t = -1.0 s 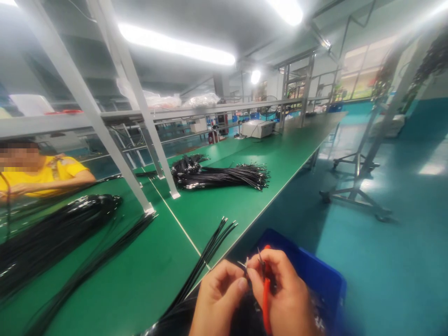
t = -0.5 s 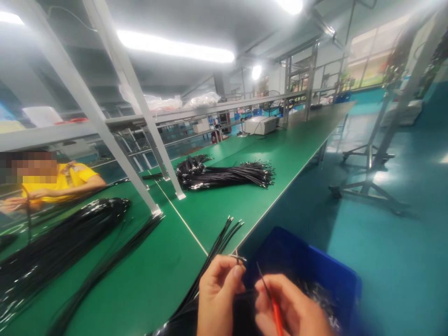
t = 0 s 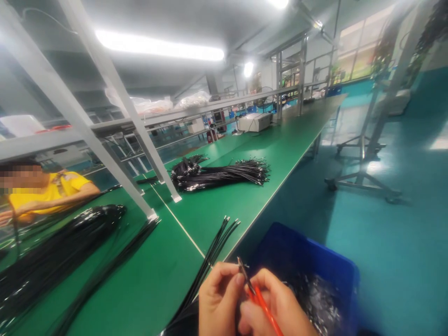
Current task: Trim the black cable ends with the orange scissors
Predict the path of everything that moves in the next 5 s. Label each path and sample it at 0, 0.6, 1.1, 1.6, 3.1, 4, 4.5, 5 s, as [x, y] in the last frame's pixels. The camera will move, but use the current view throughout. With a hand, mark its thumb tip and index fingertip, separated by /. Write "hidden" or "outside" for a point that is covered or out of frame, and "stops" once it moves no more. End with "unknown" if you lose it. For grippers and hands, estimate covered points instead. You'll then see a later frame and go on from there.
orange-handled scissors: [258, 297] [263, 291] [267, 296] [281, 287] [273, 276] [278, 291] [301, 283] [318, 280]
black cable: [242, 271] [243, 266] [247, 267] [250, 264] [261, 271] [249, 272] [254, 271] [278, 274]
left hand: [273, 274]/[275, 278] [274, 269]/[277, 274] [276, 269]/[279, 276] [279, 266]/[282, 273] [286, 274]/[291, 287] [278, 273]/[277, 280] [281, 272]/[285, 276] [300, 274]/[309, 278]
right hand: [267, 306]/[274, 294] [272, 299]/[283, 292] [277, 301]/[286, 296] [291, 281]/[301, 271] [293, 263]/[295, 256] [294, 295]/[292, 291] [324, 283]/[312, 283] [343, 282]/[334, 273]

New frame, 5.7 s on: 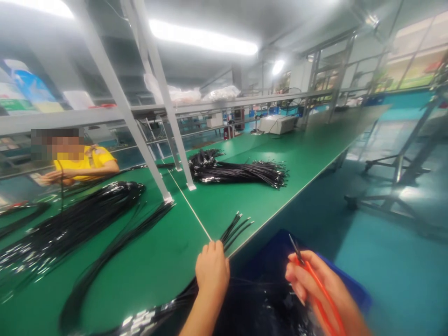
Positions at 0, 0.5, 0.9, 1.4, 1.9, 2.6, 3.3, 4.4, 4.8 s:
orange-handled scissors: [310, 277] [310, 279] [301, 284] [297, 285] [291, 281] [284, 279] [280, 271] [285, 274] [272, 280]
black cable: [227, 243] [272, 270] [273, 272] [272, 278] [269, 278] [265, 268] [262, 265] [256, 262] [257, 264]
left hand: [252, 260]/[254, 254] [299, 275]/[306, 277] [300, 281]/[299, 292] [305, 293]/[299, 296] [305, 286]/[288, 288] [297, 269]/[291, 275] [281, 262]/[279, 258] [288, 275]/[279, 283] [291, 275]/[281, 283]
right hand: [316, 262]/[318, 261] [318, 265]/[328, 260] [311, 273]/[322, 262] [305, 271]/[316, 262] [299, 269]/[311, 261] [298, 268]/[303, 263] [297, 264]/[299, 259] [292, 260]/[302, 257] [290, 267]/[293, 265]

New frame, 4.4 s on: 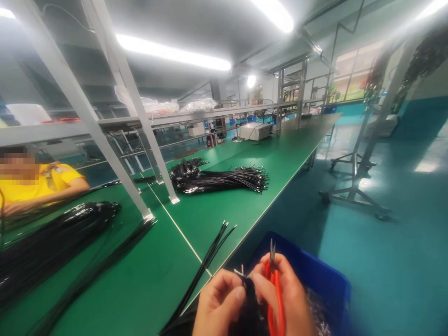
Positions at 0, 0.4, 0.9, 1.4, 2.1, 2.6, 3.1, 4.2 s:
orange-handled scissors: [274, 286] [262, 296] [268, 303] [257, 307] [262, 304] [265, 303] hidden [279, 297]
black cable: [244, 278] [245, 281] [235, 274] [241, 277] [242, 272] [248, 273] [251, 271] [245, 277]
left hand: [277, 286]/[270, 296] [279, 286]/[271, 296] [271, 281]/[270, 283] [272, 282]/[273, 287] [273, 276]/[277, 278] [276, 279]/[281, 281] [279, 276]/[282, 281] [278, 282]/[278, 287]
right hand: [280, 269]/[289, 264] [279, 277]/[281, 275] [285, 299]/[284, 289] [266, 313]/[271, 307] unknown

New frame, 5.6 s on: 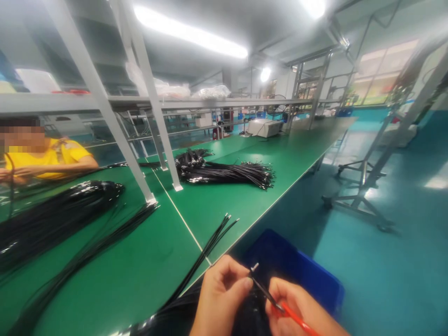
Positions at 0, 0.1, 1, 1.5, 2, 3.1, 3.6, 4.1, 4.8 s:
orange-handled scissors: [284, 307] [285, 308] [293, 283] [287, 285] [277, 298] [299, 278] [266, 290] [275, 287] [292, 283]
black cable: [251, 273] [254, 274] [257, 274] [254, 274] [248, 275] [204, 255] hidden hidden hidden
black cable: hidden hidden hidden hidden hidden hidden [204, 241] [193, 230] [261, 273]
left hand: [283, 282]/[276, 284] [283, 283]/[276, 285] [281, 280]/[282, 289] [281, 279]/[277, 285] [283, 281]/[271, 284] [230, 256]/[232, 258] [228, 249]/[230, 249] [230, 238]/[229, 236] [288, 277]/[293, 283]
right hand: [307, 329]/[301, 313] [307, 323]/[301, 313] [292, 279]/[306, 272] [295, 281]/[301, 270] [306, 308]/[290, 307] [307, 269]/[305, 267] [284, 282]/[287, 279] unknown

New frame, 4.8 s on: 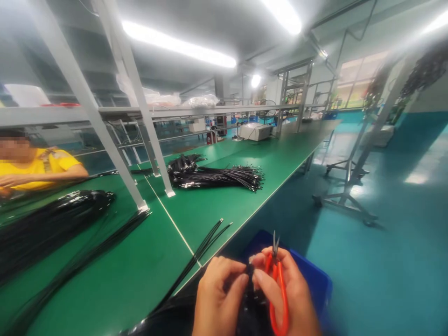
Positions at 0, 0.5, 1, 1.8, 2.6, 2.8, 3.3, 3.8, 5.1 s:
orange-handled scissors: [277, 278] [283, 269] [275, 276] [266, 279] [267, 276] [266, 275] [264, 273] [267, 277] [247, 288]
black cable: [250, 272] [248, 269] [249, 274] [241, 272] [241, 269] [242, 266] [238, 267] [235, 265] [233, 261]
left hand: [275, 273]/[280, 279] [277, 279]/[277, 286] [279, 281]/[279, 290] [269, 262]/[269, 273] [265, 257]/[265, 264] [255, 262]/[266, 254] [268, 274]/[269, 283] [265, 271]/[261, 280] [264, 267]/[262, 272]
right hand: [284, 265]/[294, 255] [289, 253]/[299, 245] [282, 260]/[293, 253] [276, 268]/[282, 263] [276, 265]/[281, 259] [277, 264]/[281, 257] [274, 256]/[280, 255] [273, 260]/[282, 254] [256, 297]/[259, 291]

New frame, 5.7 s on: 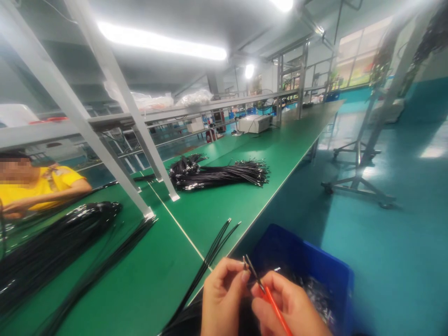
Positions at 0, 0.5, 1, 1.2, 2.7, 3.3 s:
orange-handled scissors: [267, 294] [268, 296] [273, 298] [285, 289] [279, 291] [277, 292]
right hand: [276, 301]/[285, 299] [283, 309]/[286, 300] [289, 310]/[295, 304] [295, 295]/[300, 277] [286, 303]/[289, 289] [293, 299]/[287, 295]

